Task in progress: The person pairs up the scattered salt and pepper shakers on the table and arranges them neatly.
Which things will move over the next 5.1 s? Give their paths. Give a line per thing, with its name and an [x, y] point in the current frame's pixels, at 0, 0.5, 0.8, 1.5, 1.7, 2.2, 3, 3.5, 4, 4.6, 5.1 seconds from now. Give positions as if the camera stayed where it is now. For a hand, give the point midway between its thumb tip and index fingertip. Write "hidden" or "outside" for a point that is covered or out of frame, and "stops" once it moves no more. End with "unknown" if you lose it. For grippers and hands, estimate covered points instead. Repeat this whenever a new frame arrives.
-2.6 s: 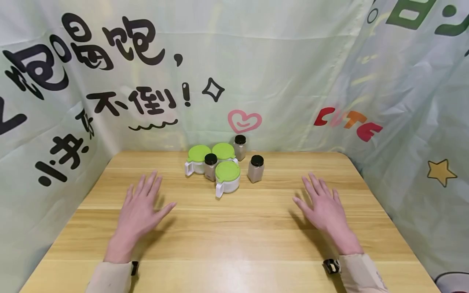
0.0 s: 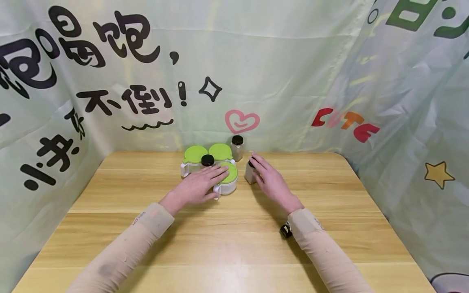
white seasoning pot with green lid: [226, 178] [225, 183] [222, 186] [210, 194] [204, 196] [188, 200] [155, 204] [134, 208] [123, 211] stops
glass shaker with black cap: [251, 172] [250, 176] [249, 181] [235, 193] [230, 195] [214, 197] [181, 201] [160, 206] [146, 211] [142, 214] [142, 214]
left hand: [227, 185] [227, 191] [225, 194] [213, 203] [207, 205] [190, 210] [155, 213] [133, 218] [124, 221] [128, 209] [151, 175]
right hand: [255, 165] [256, 171] [253, 177] [239, 190] [233, 190] [218, 192] [185, 197] [162, 202] [147, 207] [146, 203] [176, 186]

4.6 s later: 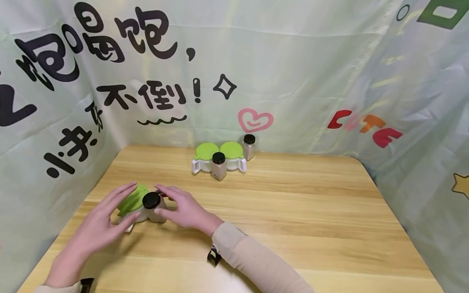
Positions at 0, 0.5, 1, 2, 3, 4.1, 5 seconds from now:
white seasoning pot with green lid: [205, 157] [205, 157] [205, 157] [206, 156] [208, 159] [217, 177] [222, 199]
glass shaker with black cap: [218, 166] [218, 166] [218, 166] [218, 165] [220, 169] [237, 182] [246, 199]
left hand: [140, 202] [164, 170] [196, 149] [207, 148] [208, 154] [218, 172] [225, 195]
right hand: [158, 198] [187, 182] [227, 162] [224, 161] [225, 164] [243, 178] [254, 196]

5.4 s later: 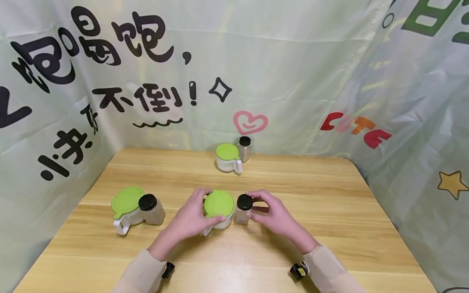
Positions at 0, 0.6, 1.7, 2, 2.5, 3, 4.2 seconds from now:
white seasoning pot with green lid: [219, 209] [222, 219] [225, 231] [226, 235] stops
glass shaker with black cap: [243, 209] [246, 216] [249, 228] [251, 232] stops
left hand: [221, 205] [220, 215] [222, 228] [223, 232] [220, 206] [222, 168] [228, 147]
right hand: [251, 206] [253, 215] [257, 228] [257, 231] [260, 219] [263, 178] [256, 140]

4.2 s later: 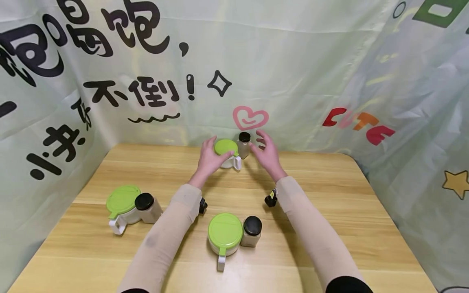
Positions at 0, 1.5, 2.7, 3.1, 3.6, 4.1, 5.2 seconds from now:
white seasoning pot with green lid: [226, 153] [230, 157] [250, 171] [257, 176] [270, 188] [282, 201] [298, 231]
glass shaker with black cap: [244, 145] [251, 153] [274, 173] [283, 179] [295, 190] [311, 203] [326, 228]
left hand: [227, 144] [230, 153] [251, 166] [258, 171] [270, 182] [282, 197] [295, 220]
right hand: [257, 136] [257, 147] [282, 167] [291, 173] [302, 184] [318, 199] [333, 226]

